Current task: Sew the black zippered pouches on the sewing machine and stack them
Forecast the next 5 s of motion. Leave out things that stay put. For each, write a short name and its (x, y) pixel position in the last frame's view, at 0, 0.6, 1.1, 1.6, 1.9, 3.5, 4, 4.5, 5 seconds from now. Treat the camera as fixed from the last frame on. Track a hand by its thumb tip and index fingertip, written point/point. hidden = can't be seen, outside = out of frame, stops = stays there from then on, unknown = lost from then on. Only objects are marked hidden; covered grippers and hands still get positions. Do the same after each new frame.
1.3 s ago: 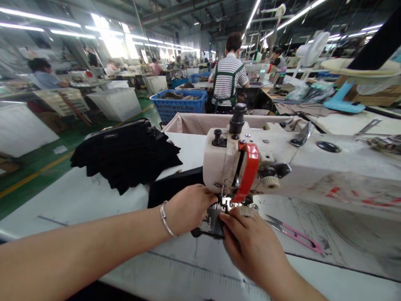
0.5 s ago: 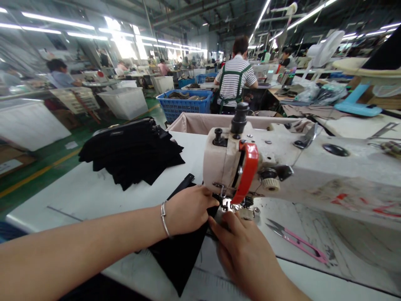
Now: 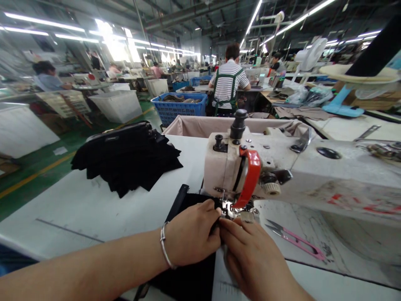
black zippered pouch: (190, 247) (187, 243) (187, 246) (187, 244) (188, 245) (197, 211) (199, 194) (199, 178) (198, 173)
left hand: (216, 230)/(223, 221) (187, 299)/(203, 293) outside outside outside (209, 260)/(218, 266) (212, 231)/(218, 231) (214, 206)/(216, 211) (214, 201)/(215, 208)
right hand: (231, 249)/(216, 232) outside outside outside outside (225, 261)/(213, 263) (223, 241)/(215, 233) (230, 226)/(222, 214) (228, 224)/(221, 213)

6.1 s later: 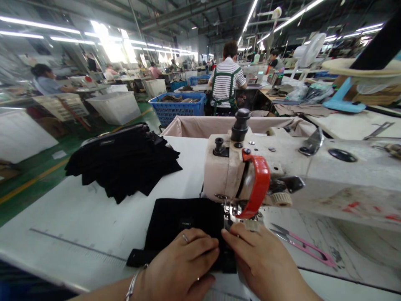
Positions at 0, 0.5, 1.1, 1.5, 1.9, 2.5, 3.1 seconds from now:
black zippered pouch: (185, 231) (186, 224) (188, 211) (191, 195) (194, 186) (187, 194) (189, 191)
left hand: (216, 277)/(225, 255) (214, 263)/(222, 246) (218, 250)/(224, 232) (220, 230)/(223, 220) (213, 221)/(220, 217) (222, 221)/(224, 223) (223, 212)/(220, 218)
right hand: (239, 244)/(222, 234) (247, 248)/(230, 250) (240, 244)/(223, 228) (242, 238)/(223, 215) (243, 222)/(245, 228) (236, 229)/(226, 222) (235, 220)/(227, 217)

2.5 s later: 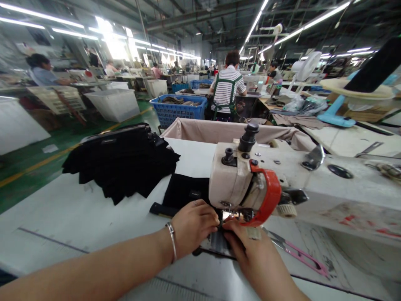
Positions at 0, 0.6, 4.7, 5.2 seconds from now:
black zippered pouch: (187, 197) (189, 194) (130, 169) (124, 152)
left hand: (221, 226)/(223, 229) (222, 217)/(218, 223) (120, 202)/(128, 202) unknown
right hand: (234, 235)/(224, 228) (233, 226)/(225, 222) unknown

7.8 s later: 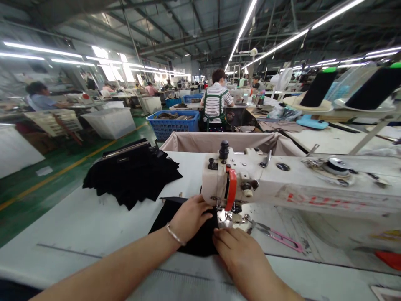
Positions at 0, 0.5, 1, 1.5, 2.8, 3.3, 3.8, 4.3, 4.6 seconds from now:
black zippered pouch: (185, 227) (185, 222) (186, 221) (186, 225) (187, 221) (190, 209) stops
right hand: (220, 243)/(212, 239) (219, 245)/(209, 239) (219, 247)/(209, 240) (250, 254)/(229, 240) (222, 259)/(215, 262) (225, 253)/(218, 253) (229, 247)/(214, 237) (229, 249)/(216, 239) (229, 249)/(217, 241)

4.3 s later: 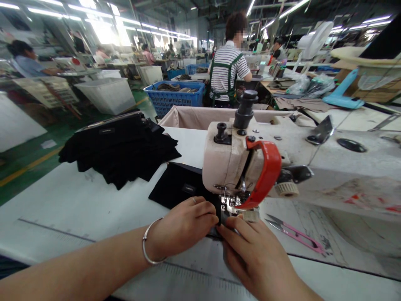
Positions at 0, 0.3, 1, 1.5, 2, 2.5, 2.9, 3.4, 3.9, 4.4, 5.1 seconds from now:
black zippered pouch: (187, 194) (186, 193) (187, 192) (188, 178) (186, 176) (169, 205) (180, 252) (184, 252) (191, 240) (192, 241) (195, 238)
left hand: (215, 224)/(217, 223) (215, 224)/(216, 225) (210, 221)/(218, 222) (215, 202)/(215, 206) unknown
right hand: (231, 242)/(215, 229) (231, 242)/(217, 231) (232, 239)/(215, 224) (230, 228)/(219, 207) (229, 226)/(220, 210) (230, 233)/(216, 218) (232, 229)/(218, 218) (230, 235)/(219, 230) (233, 239)/(218, 230) (222, 251)/(216, 254) (220, 274)/(212, 270)

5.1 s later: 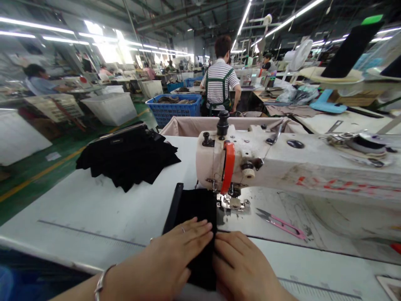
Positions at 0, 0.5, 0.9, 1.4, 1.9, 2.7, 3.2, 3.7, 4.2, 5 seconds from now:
black zippered pouch: (194, 230) (194, 216) (192, 218) (193, 218) (193, 208) (194, 183) (193, 170) (175, 202) (180, 220) (184, 205)
left hand: (172, 269)/(214, 236) (185, 255)/(213, 227) (202, 268)/(214, 260) (206, 263)/(216, 266) (208, 250)/(214, 256) (208, 212)/(215, 215) (209, 194)/(213, 201) (209, 211)/(213, 211) (215, 263)/(216, 224) (211, 231)/(220, 220)
right hand: (215, 260)/(209, 257) (216, 254)/(210, 254) (221, 278)/(211, 273) (225, 281)/(216, 277) (224, 269)/(212, 258) (223, 225)/(213, 218) (224, 218)/(214, 209) (226, 221)/(214, 213) (232, 223)/(216, 217) (231, 223)/(215, 212)

